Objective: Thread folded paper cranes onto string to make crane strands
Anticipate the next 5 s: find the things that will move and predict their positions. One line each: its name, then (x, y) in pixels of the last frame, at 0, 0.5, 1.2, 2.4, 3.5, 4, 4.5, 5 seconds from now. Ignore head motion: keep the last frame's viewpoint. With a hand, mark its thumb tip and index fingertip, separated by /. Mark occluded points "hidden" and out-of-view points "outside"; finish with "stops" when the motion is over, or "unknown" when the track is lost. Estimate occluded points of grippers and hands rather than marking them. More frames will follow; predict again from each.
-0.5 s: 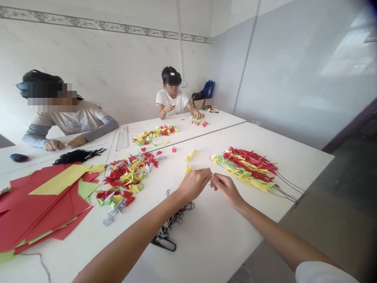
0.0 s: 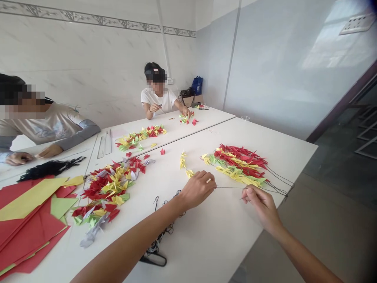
yellow paper crane strand: (188, 171) (214, 179) (201, 172) (222, 180) (238, 170) (236, 171) stops
tangled black and gray string: (164, 232) (164, 232) (164, 232) (164, 232) (164, 232) (164, 232) (138, 241) (153, 210)
black thread snips: (153, 259) (153, 259) (153, 259) (153, 259) (153, 259) (153, 259) (153, 259) (150, 280)
left hand: (214, 186)/(214, 188) (193, 207)/(201, 188) (228, 189)/(232, 177) (207, 175)/(214, 165) (214, 162)/(218, 150) (205, 177)/(207, 160) (155, 207)/(156, 209) (156, 187)/(156, 189)
right hand: (247, 188)/(243, 199) (269, 180)/(261, 182) (273, 203)/(263, 203) (292, 208)/(286, 215) (318, 194)/(316, 196) (294, 187)/(296, 190) (206, 205)/(202, 203) (165, 264)/(151, 264)

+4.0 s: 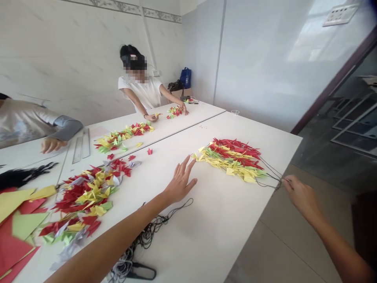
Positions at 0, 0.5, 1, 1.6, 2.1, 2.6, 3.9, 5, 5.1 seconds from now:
tangled black and gray string: (131, 253) (120, 259) (135, 222) (130, 216) (127, 214) (131, 212) (101, 245) (121, 246) (130, 245)
black thread snips: (139, 272) (139, 272) outside outside stops
left hand: (195, 178)/(196, 160) (141, 217)/(143, 218) (142, 193)/(143, 195) (126, 187)/(128, 188) (128, 185)/(130, 189) (136, 187)/(138, 194) (155, 218)/(156, 229) outside (81, 179)/(85, 166)
right hand: (281, 181)/(283, 182) (196, 209)/(193, 206) (154, 278)/(138, 281) (134, 183)/(139, 187) (134, 183)/(134, 183) (144, 167)/(148, 170) (185, 106)/(194, 114) (142, 181)/(146, 183) (146, 171)/(147, 174)

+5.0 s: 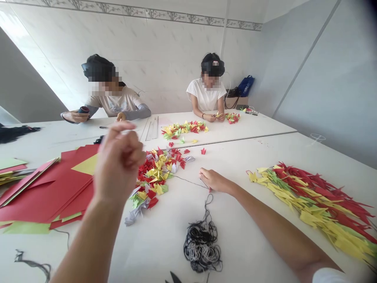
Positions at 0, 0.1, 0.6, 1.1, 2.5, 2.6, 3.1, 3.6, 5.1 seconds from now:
tangled black and gray string: (201, 244) (202, 244) (202, 241) (202, 241) (203, 246) (204, 247) (204, 247) (202, 245) (201, 236)
left hand: (139, 140)/(135, 133) (174, 157)/(179, 147) (186, 174)/(189, 166) (190, 176)/(189, 182) (189, 180)/(188, 186) (189, 180)/(188, 185) (189, 180)/(188, 186) (190, 178)/(189, 186) (188, 171)/(188, 176)
right hand: (199, 175)/(203, 178) (204, 167)/(203, 170) (191, 179)/(193, 183) (205, 165)/(207, 173) (204, 169)/(202, 177) (204, 169)/(202, 177) (206, 169)/(203, 177) (204, 167)/(201, 174) (196, 170)/(197, 172)

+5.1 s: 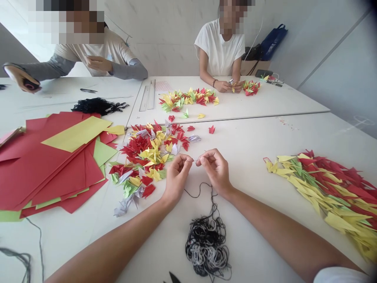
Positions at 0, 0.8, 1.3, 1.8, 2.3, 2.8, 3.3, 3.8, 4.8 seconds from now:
right hand: (203, 158)/(203, 160) (196, 166)/(199, 169) (198, 166)/(196, 168) stops

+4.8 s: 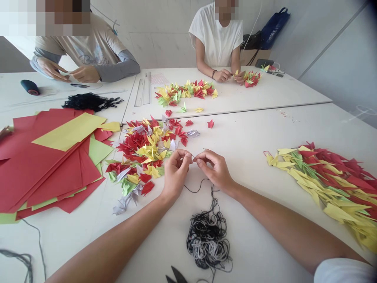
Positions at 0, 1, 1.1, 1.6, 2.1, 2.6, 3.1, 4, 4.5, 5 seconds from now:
left hand: (191, 153)/(190, 158) (192, 155)/(190, 158) (191, 155)/(189, 157) (196, 157)/(195, 161) (200, 161)/(199, 163) (197, 159)/(196, 162) (191, 163)/(197, 161) (199, 160)/(196, 161) (200, 163)/(198, 164) (200, 159)/(195, 165)
right hand: (197, 160)/(195, 164) (197, 161)/(195, 165) (197, 160)/(195, 164) (200, 158)/(200, 157) (201, 156)/(201, 161) (210, 150)/(209, 155) (208, 151)/(208, 156) (203, 155)/(203, 161) (201, 156)/(202, 162) (202, 159)/(202, 164)

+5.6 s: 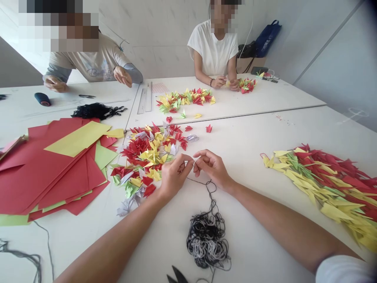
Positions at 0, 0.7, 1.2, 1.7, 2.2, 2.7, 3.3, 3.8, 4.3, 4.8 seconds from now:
thin metal needle: (195, 160) (200, 157) (208, 151) (215, 145) hidden hidden hidden hidden hidden hidden
left hand: (191, 161)/(190, 165) (185, 158)/(184, 163) (193, 168)/(194, 172) (206, 183)/(205, 185) (205, 182)/(204, 183) (195, 166)/(197, 158) (154, 134)/(154, 135) (145, 135)/(144, 136) (143, 131)/(144, 132) (142, 136)/(139, 137)
right hand: (197, 160)/(195, 159) (214, 145)/(213, 150) (198, 156)/(199, 164) (213, 144)/(215, 142) (210, 146)/(215, 145) (221, 143)/(209, 149) (217, 145)/(204, 149) (212, 148)/(202, 152) stops

